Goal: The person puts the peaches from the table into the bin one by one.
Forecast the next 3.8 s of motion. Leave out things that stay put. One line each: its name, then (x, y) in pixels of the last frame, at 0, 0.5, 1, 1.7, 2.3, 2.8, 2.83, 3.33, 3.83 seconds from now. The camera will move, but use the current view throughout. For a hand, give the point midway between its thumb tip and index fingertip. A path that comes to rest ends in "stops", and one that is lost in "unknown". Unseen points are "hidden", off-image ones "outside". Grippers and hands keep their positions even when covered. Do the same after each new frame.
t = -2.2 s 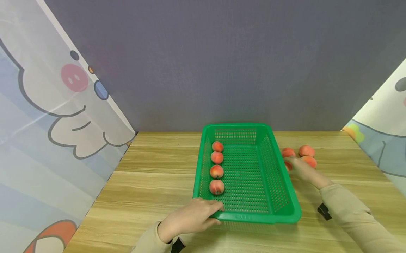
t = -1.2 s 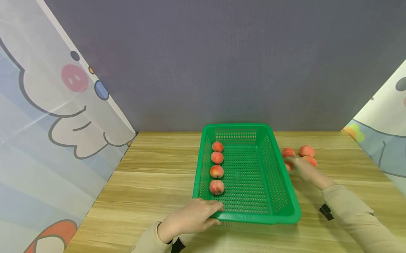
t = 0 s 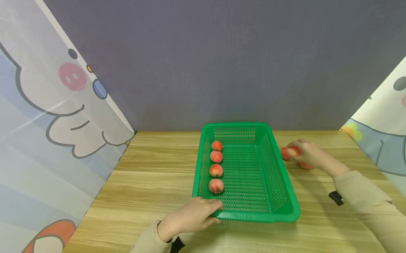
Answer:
pale pink peach: (294, 152) (293, 144) (291, 135) (275, 127) (254, 129) (242, 132) (241, 133) (232, 137) (231, 139)
right hand: (294, 154) (293, 145) (291, 137) (274, 129) (251, 130) (240, 134) (239, 134) (230, 137) (229, 139)

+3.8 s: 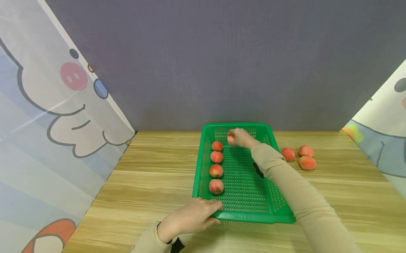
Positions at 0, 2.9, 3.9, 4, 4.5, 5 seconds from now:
right hand: (230, 139) (229, 144) (227, 141) (227, 141) (233, 137) (244, 132)

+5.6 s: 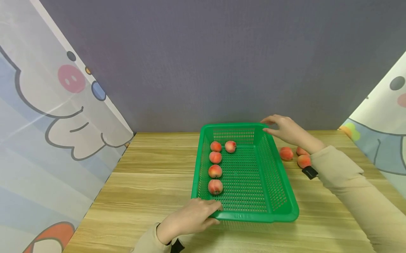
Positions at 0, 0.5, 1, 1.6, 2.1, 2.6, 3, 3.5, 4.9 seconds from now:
red-pink peach: (286, 154) (286, 154) (286, 154) (286, 154) (286, 154) (286, 154) (285, 152) (284, 152) (285, 143)
right hand: (265, 127) (281, 130) (288, 133) (287, 141) (286, 147) (284, 150) (283, 151) (283, 152) (286, 144)

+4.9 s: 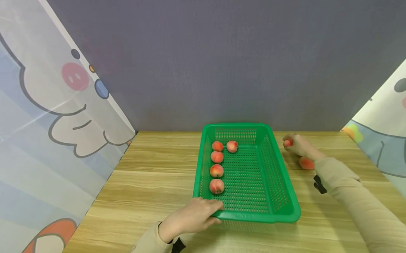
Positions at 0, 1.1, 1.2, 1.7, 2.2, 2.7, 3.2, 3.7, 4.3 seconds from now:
red-pink peach: (289, 143) (286, 126) (284, 124) (273, 121) (257, 122) (243, 128) (236, 134) (232, 140) (231, 149)
right hand: (289, 145) (286, 127) (284, 126) (272, 122) (255, 124) (241, 130) (233, 137) (229, 142) (227, 152)

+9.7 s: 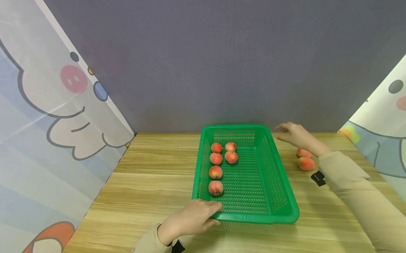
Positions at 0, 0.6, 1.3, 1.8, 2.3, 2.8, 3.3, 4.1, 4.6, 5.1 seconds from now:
orange-red peach: (306, 164) (306, 164) (306, 164) (306, 164) (304, 164) (304, 164) (304, 163) (302, 161) (302, 154) (300, 147)
right hand: (279, 134) (294, 142) (301, 152) (303, 158) (302, 160) (303, 166) (303, 166) (302, 163) (303, 157) (301, 148)

